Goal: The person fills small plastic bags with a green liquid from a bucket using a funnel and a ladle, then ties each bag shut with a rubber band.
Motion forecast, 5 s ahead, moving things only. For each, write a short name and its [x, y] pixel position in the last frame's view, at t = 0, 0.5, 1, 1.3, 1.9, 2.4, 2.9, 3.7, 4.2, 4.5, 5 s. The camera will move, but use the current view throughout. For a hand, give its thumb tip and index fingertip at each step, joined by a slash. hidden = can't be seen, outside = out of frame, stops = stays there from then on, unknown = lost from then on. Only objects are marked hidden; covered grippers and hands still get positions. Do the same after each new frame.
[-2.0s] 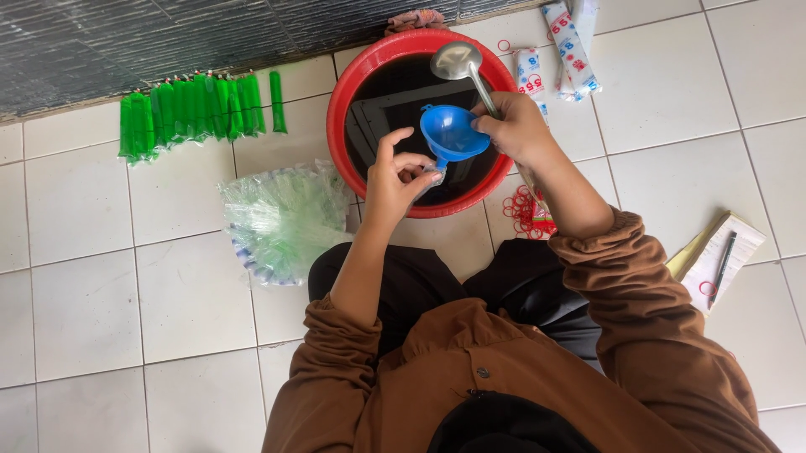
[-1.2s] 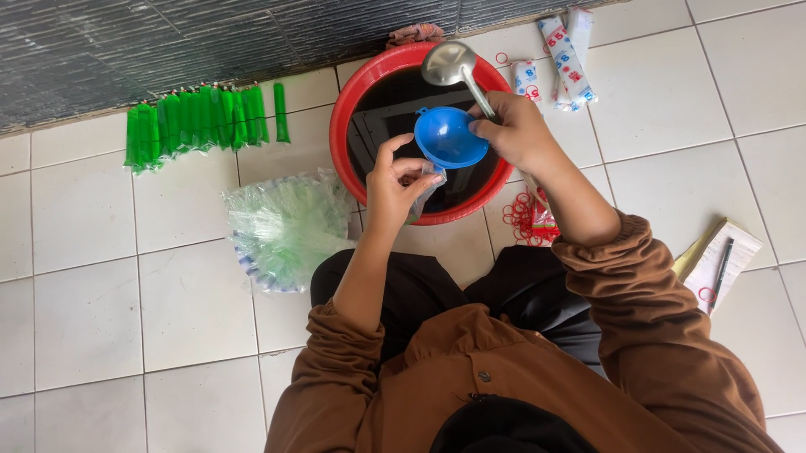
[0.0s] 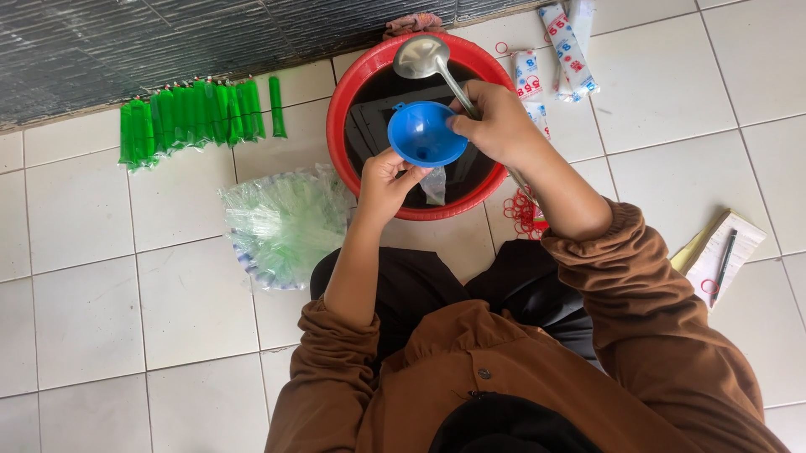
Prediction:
blue plastic funnel: [427, 133] [380, 129] [368, 142] [365, 145] [368, 129] [396, 124] [405, 119] [390, 128] [373, 125] [371, 121] [404, 120]
metal ladle: [463, 101] [490, 171] [485, 155] [494, 147] [514, 135] [510, 37] [471, 87] [506, 86] [487, 145] [493, 134] [519, 31]
small clear plastic tube bag: [432, 184] [408, 164] [398, 173] [398, 178] [392, 174] [407, 176] [412, 172] [403, 176] [388, 174] [387, 169] [410, 172]
left hand: [430, 168]/[429, 156] [402, 156]/[396, 152] [389, 163]/[376, 153] [387, 166]/[373, 154] [387, 152]/[377, 150] [409, 149]/[401, 143] [414, 145]/[406, 136] [401, 146]/[395, 145] [389, 145]/[381, 147] [386, 144]/[378, 146] [414, 148]/[405, 143]
right hand: [449, 120]/[455, 118] [479, 150]/[463, 143] [477, 150]/[483, 149] [487, 147]/[497, 139] [545, 120]/[538, 119] outside/[573, 3] [496, 62]/[488, 71] [558, 74]/[551, 84] [497, 136]/[488, 147] [518, 120]/[512, 122] outside

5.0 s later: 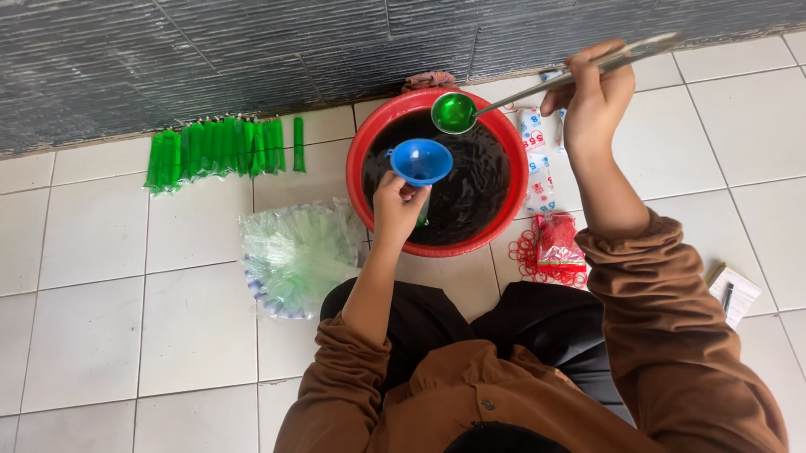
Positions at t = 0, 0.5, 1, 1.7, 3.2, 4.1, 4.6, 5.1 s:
blue plastic funnel: [421, 161] [431, 151] [418, 154] [404, 159] [415, 161] [391, 161] [391, 163] [417, 165]
metal ladle: [529, 92] [496, 135] [464, 192] [490, 192] [472, 178] [498, 191] [502, 186] [537, 104]
small clear plastic tube bag: [423, 208] [430, 198] [425, 198] [416, 201] [419, 201] [401, 205] [401, 204] [419, 208]
left hand: [428, 186]/[420, 181] [437, 177]/[429, 171] [427, 172]/[421, 171] [418, 180]/[409, 174] [421, 177]/[413, 183] [405, 181]/[396, 179] [403, 181]/[395, 182] [429, 187]/[419, 185]
right hand: [577, 59]/[575, 69] [526, 111]/[521, 118] [493, 222]/[485, 223] [504, 188]/[501, 189] [485, 195]/[480, 202] [509, 186]/[506, 186] [524, 177]/[519, 177] [579, 77]/[583, 86]

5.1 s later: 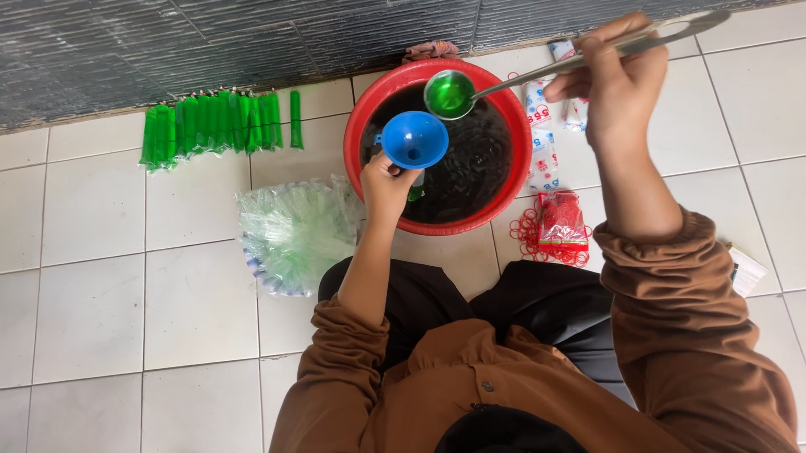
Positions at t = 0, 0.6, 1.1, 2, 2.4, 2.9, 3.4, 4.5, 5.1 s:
blue plastic funnel: [413, 140] [411, 141] [407, 143] [394, 139] [401, 139] [409, 138] [396, 141] [377, 140] [363, 144]
metal ladle: [539, 72] [472, 155] [506, 129] [502, 172] [537, 96] [479, 133] [444, 204] [475, 241] [474, 259]
small clear plastic tube bag: [416, 185] [411, 185] [412, 187] [407, 184] [410, 185] [414, 185] [412, 186] [399, 186] [388, 188]
left hand: [426, 162]/[415, 161] [421, 157]/[412, 160] [417, 158]/[408, 160] [408, 159]/[400, 158] [417, 162]/[404, 159] [421, 160]/[411, 156] [409, 162]/[400, 164] [393, 162]/[388, 157] [381, 165]/[377, 166]
right hand: [585, 41]/[589, 50] [483, 167]/[475, 172] [553, 133]/[531, 151] [523, 164]/[517, 163] [583, 73]/[583, 79] [498, 123]/[491, 135] [457, 250]/[464, 245] [492, 270]/[481, 267] [489, 294]/[482, 289]

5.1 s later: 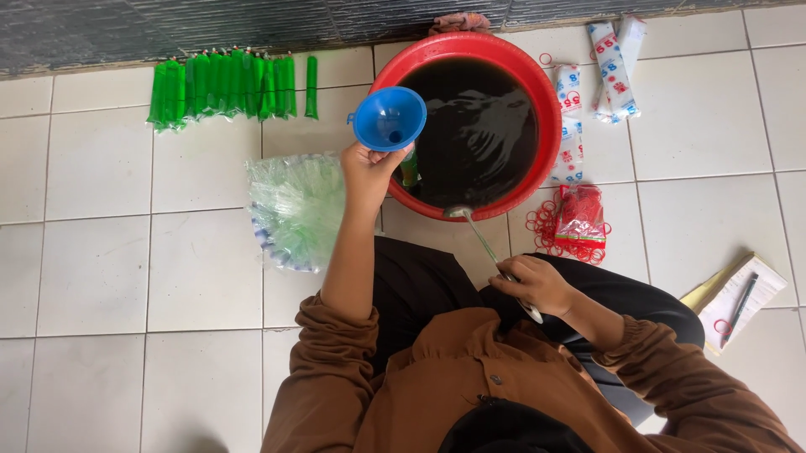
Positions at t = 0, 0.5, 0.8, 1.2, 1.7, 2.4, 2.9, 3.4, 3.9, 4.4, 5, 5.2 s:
blue plastic funnel: [389, 120] [301, 118] [244, 143] [230, 167] [278, 169] [307, 155] [276, 217] [312, 211] stops
metal ladle: [489, 249] [366, 223] [332, 217] [339, 216] [357, 223] stops
small clear plastic tube bag: [409, 169] [343, 166] [277, 185] hidden hidden [349, 196] [398, 202] [406, 208] [455, 208] [574, 233] [538, 225] [531, 230]
left hand: [404, 144]/[399, 145] [324, 145]/[319, 153] [272, 167]/[263, 164] [258, 184]/[248, 179] [292, 188]/[287, 193] [333, 172]/[336, 174] [276, 236]/[269, 238] [291, 217]/[278, 204] [461, 219]/[462, 196] [577, 232]/[581, 227] [541, 225]/[537, 228] [530, 225]/[527, 230]
right hand: [502, 286]/[494, 281] [384, 250]/[379, 249] [355, 235]/[345, 234] [365, 230]/[350, 229] [293, 185]/[295, 177] [350, 184]/[353, 183] [404, 194]/[406, 192] [417, 198]/[421, 198] [459, 211]/[466, 208] [575, 224]/[578, 217] [550, 222]/[545, 223] [545, 218]/[541, 220]

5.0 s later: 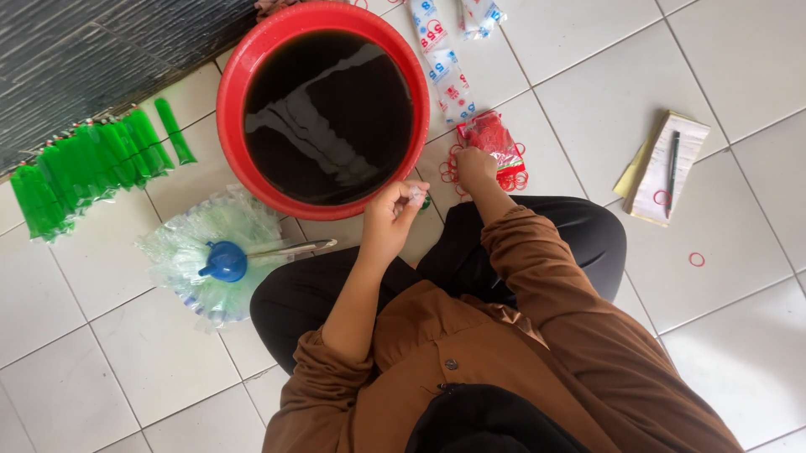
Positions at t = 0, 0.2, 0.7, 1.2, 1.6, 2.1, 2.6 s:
small clear plastic tube bag: [418, 198] [414, 205] [405, 206] [399, 218] [394, 224] [393, 227] [368, 230]
red rubber band: hidden hidden [460, 159] [431, 203] [454, 187] hidden hidden
left hand: [422, 196]/[419, 202] [412, 201]/[410, 207] [420, 209]/[419, 192] [428, 212]/[425, 205] [420, 228]/[420, 217] [391, 229]/[398, 222] [362, 236]/[360, 234]
right hand: [466, 167]/[463, 168] [463, 162]/[461, 165] [459, 160]/[461, 157] [431, 198]/[433, 193] [460, 188]/[456, 181] [396, 227]/[394, 209] [368, 221]/[371, 218]

